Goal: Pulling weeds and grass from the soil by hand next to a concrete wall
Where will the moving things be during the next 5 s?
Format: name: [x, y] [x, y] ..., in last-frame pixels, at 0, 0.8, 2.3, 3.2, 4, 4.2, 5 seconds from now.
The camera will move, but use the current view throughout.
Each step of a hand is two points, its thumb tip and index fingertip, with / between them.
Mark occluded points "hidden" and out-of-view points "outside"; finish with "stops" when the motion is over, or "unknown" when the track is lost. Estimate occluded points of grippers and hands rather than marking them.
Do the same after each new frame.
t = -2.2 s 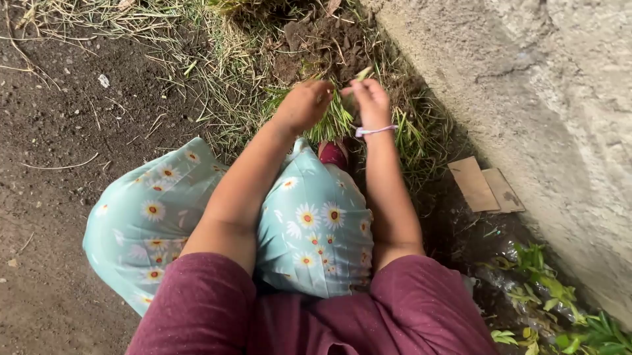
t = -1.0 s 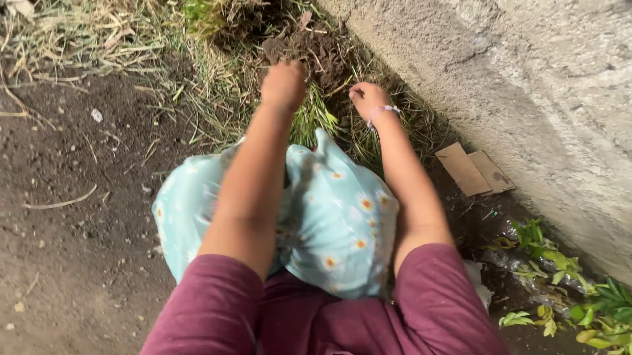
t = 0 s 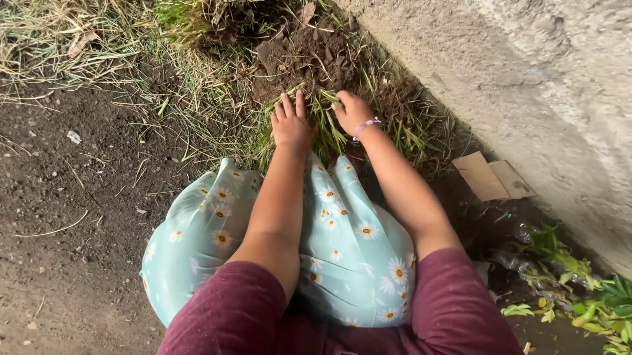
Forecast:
left hand: [319, 129]/[298, 94] [317, 130]/[301, 96] [319, 130]/[302, 95] [307, 124]/[301, 97] [306, 124]/[301, 98] [308, 124]/[302, 98] [312, 127]/[302, 97]
right hand: [336, 106]/[335, 102] [314, 93]/[320, 96] [329, 119]/[332, 120] [335, 101]/[337, 102] [328, 110]/[329, 110] [325, 109]/[329, 112] [323, 110]/[318, 96]

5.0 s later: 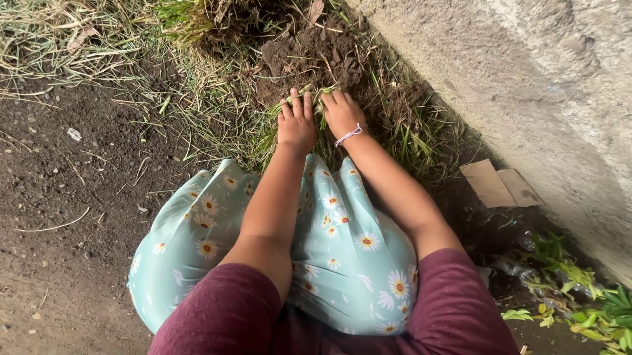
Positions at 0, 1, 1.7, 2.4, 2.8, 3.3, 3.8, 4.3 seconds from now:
tuft of green grass: [319, 114] [320, 110] [318, 108] [321, 119] [320, 116] [319, 115] [301, 124] [299, 134]
left hand: [315, 127]/[305, 96] [319, 115]/[305, 104] [319, 86]/[318, 90] [329, 104]/[318, 113] [317, 112]/[309, 111] [310, 112]/[310, 103] [285, 98]/[283, 103] [260, 105]/[271, 92]
right hand: [326, 110]/[322, 95] [320, 96]/[327, 95] [315, 106]/[322, 81] [329, 114]/[318, 92] [328, 112]/[322, 97] [327, 100]/[325, 90] [319, 108]/[327, 80] [319, 112]/[327, 99]

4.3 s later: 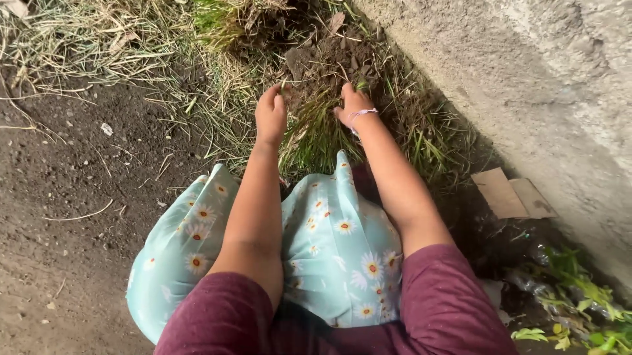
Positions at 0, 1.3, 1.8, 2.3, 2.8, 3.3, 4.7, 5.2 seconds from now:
tuft of green grass: [314, 130] [337, 131] [339, 124] [338, 119] [339, 123] [339, 122] [334, 120] [333, 118]
left hand: [280, 99]/[291, 87] [334, 123]/[322, 104] [330, 120]/[330, 101] [331, 108]/[330, 102] [339, 123]/[332, 100] [333, 125]/[336, 103] [325, 121]/[325, 99] [320, 123]/[326, 101]
right hand: [334, 110]/[343, 98] [355, 126]/[356, 128] [348, 111]/[346, 114] [357, 94]/[344, 107] [346, 122]/[348, 121] [350, 113]/[351, 109] [342, 106]/[348, 108] [345, 102]/[348, 104]

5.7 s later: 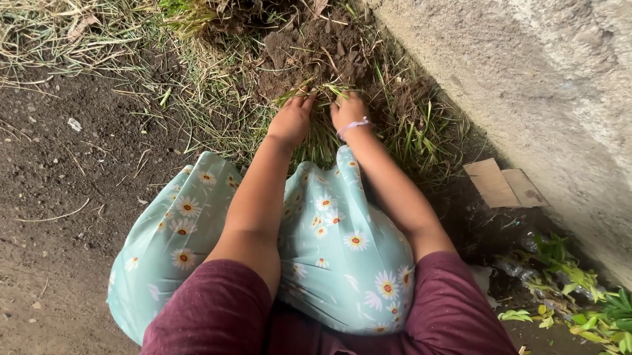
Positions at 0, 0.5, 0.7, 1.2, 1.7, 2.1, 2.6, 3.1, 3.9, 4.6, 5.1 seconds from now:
left hand: [304, 116]/[313, 93] [309, 124]/[311, 93] [311, 123]/[312, 92] [309, 124]/[314, 94] [311, 128]/[314, 95] [308, 134]/[313, 93] [316, 132]/[313, 92] [318, 114]/[321, 103] [306, 111]/[310, 107] [307, 117]/[318, 100] [316, 116]/[318, 94]
right hand: [332, 105]/[336, 105] [324, 104]/[323, 99] [331, 93]/[332, 90] [335, 89]/[340, 92] [330, 99]/[332, 94] [322, 108]/[321, 98] [324, 105]/[322, 99] [327, 112]/[325, 104] [332, 94]/[336, 97] [340, 86]/[344, 90] [330, 95]/[326, 93]

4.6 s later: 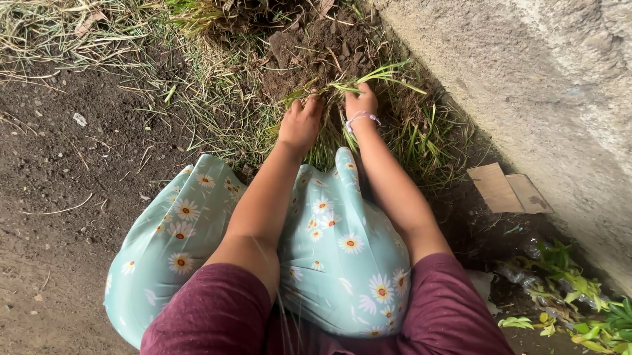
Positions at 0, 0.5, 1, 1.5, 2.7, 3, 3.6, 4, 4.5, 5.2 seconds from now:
left hand: [311, 117]/[322, 101] [320, 117]/[323, 95] [316, 118]/[323, 94] [316, 121]/[323, 95] [320, 124]/[321, 96] [317, 121]/[322, 96] [319, 122]/[323, 96] [330, 116]/[331, 101] [326, 96]/[325, 80] [316, 98]/[312, 105]
right hand: [345, 88]/[349, 91] [334, 96]/[331, 94] [335, 99]/[334, 93] [337, 100]/[339, 102] [333, 102]/[335, 106] [327, 105]/[334, 109] [337, 101]/[338, 107] [341, 106]/[343, 105] [331, 102]/[335, 107] [329, 102]/[335, 79]

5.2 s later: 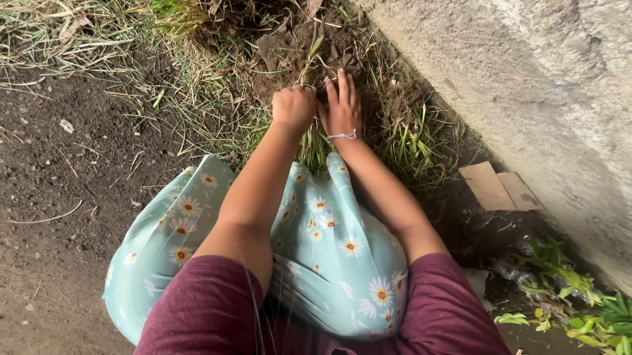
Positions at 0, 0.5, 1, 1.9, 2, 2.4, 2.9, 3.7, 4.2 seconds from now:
left hand: [308, 100]/[305, 106] [319, 103]/[312, 117] [311, 96]/[302, 98] [320, 102]/[314, 110] [319, 95]/[319, 110] [321, 84]/[326, 88] [317, 100]/[323, 80] [309, 98]/[307, 96] [318, 90]/[312, 97]
right hand: [321, 103]/[327, 80] [319, 103]/[324, 84] [313, 103]/[322, 71] [317, 108]/[326, 72] [313, 104]/[325, 71] [315, 108]/[325, 71] [321, 108]/[327, 76] [328, 108]/[328, 68] [321, 95]/[328, 64]

